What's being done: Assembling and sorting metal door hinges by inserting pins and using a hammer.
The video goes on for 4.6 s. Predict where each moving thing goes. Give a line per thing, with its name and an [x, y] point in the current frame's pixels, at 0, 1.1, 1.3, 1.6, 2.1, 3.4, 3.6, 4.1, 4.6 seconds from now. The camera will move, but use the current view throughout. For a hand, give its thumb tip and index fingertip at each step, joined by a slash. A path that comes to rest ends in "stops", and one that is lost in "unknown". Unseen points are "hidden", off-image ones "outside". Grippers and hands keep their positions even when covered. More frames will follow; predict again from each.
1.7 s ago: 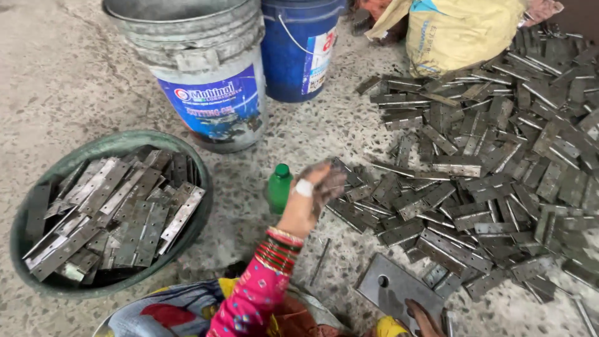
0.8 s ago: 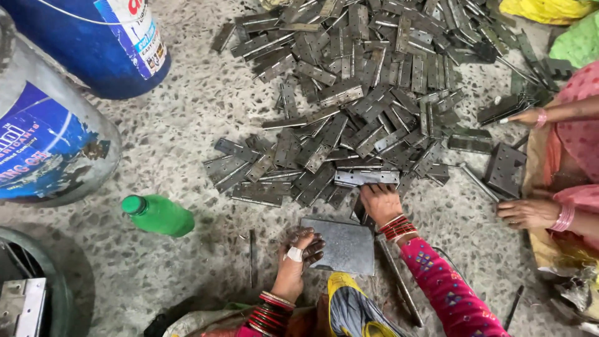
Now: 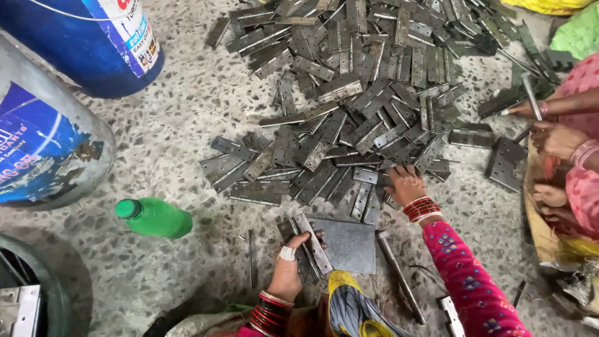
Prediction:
stack of metal hinges: [310, 243] [303, 249] [305, 249] [308, 247] [301, 247] [298, 251] [299, 251] [299, 249] [299, 245]
right hand: [387, 188]/[388, 170] [359, 196]/[371, 199] [363, 191]/[374, 194] [325, 223]/[330, 222] [323, 164]/[324, 166] [326, 202]/[325, 178] [320, 203]/[323, 170] [326, 208]/[321, 184] [331, 200]/[335, 191]

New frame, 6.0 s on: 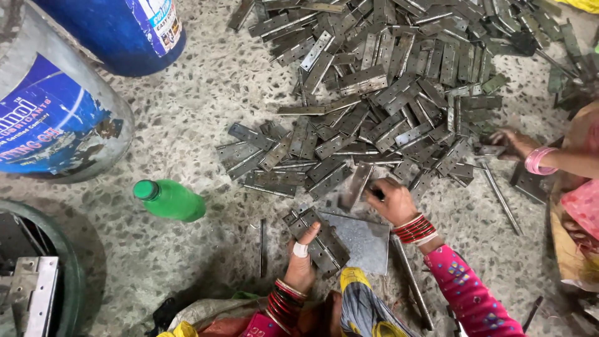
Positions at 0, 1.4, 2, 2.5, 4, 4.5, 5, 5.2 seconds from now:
stack of metal hinges: [317, 242] [322, 231] [366, 232] [367, 229] [370, 235] [341, 215] [208, 129] outside
large steel bolt hammer: [412, 284] [412, 284] [413, 256] [367, 240] hidden [399, 254] stops
left hand: [315, 227]/[322, 222] [328, 225]/[327, 214] [380, 238]/[366, 218] [379, 247]/[366, 219] [381, 247]/[368, 221] [364, 224]/[354, 214] [228, 139]/[197, 98] outside
right hand: [368, 197]/[374, 187] [377, 257]/[384, 244] [420, 280]/[424, 280] [401, 274]/[404, 256] [362, 259]/[370, 222] [389, 274]/[406, 246] unknown

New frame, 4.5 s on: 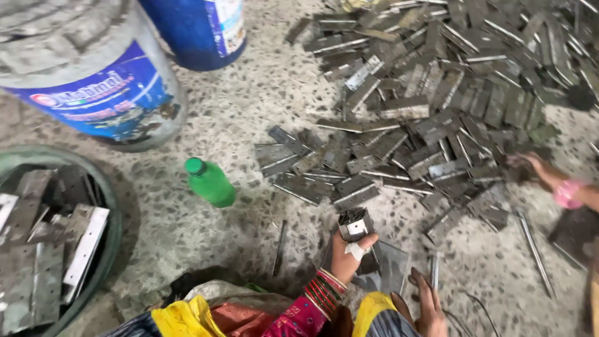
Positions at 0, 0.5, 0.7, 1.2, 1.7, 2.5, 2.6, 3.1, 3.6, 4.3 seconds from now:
stack of metal hinges: [356, 227] [258, 123] outside hidden hidden hidden hidden hidden hidden hidden
left hand: [377, 239]/[369, 228] [272, 133]/[253, 96] outside [240, 196]/[252, 187] [263, 200]/[271, 197] [274, 203]/[274, 201] [272, 201]/[277, 197] [271, 201]/[277, 196] [284, 205]/[289, 202] [284, 204]/[288, 203]

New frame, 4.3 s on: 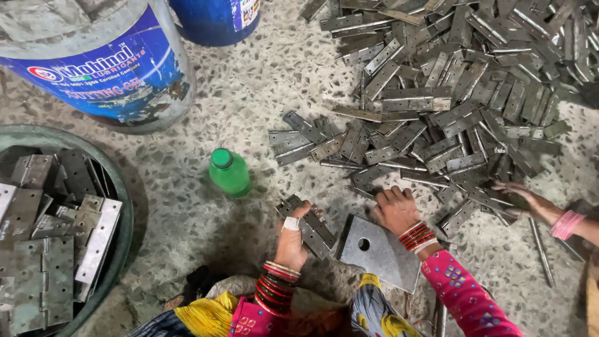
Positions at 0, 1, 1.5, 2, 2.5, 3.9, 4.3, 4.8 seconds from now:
left hand: [305, 207]/[308, 205] [314, 211]/[319, 208] [311, 210]/[316, 208] [313, 210]/[315, 208] [315, 212]/[321, 208] [305, 209]/[306, 206] [293, 205]/[297, 203] [305, 211]/[305, 206]
right hand: [374, 211]/[381, 203] [328, 168]/[337, 139] [379, 205]/[383, 191] [377, 222]/[379, 214] [323, 145]/[335, 135] [310, 163]/[306, 150] [339, 172]/[342, 176] [309, 150]/[310, 133]

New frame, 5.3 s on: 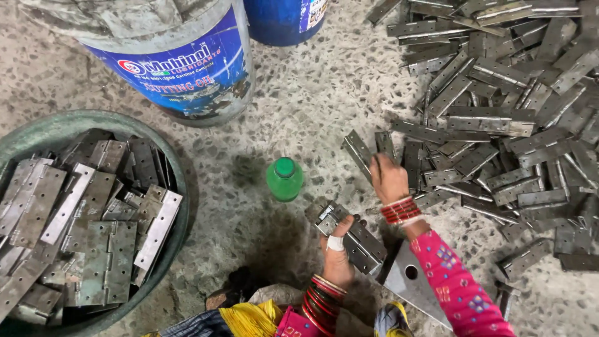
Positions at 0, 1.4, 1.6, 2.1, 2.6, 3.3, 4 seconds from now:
stack of metal hinges: [348, 237] [349, 236] [353, 226] [410, 262] [451, 274] [441, 267] [442, 267]
large steel bolt hammer: [504, 301] [504, 301] [504, 301] [504, 301] [483, 308] outside [474, 277]
left hand: [348, 220]/[345, 214] [349, 223]/[349, 219] [351, 221]/[358, 215] [432, 269]/[426, 253] [460, 289]/[450, 253] [452, 283]/[441, 251] [457, 290]/[447, 253]
right hand: [372, 160]/[375, 156] [404, 165]/[406, 160] [361, 240]/[370, 221] [438, 301]/[435, 284] [466, 336]/[478, 332] outside [479, 317]/[477, 304]

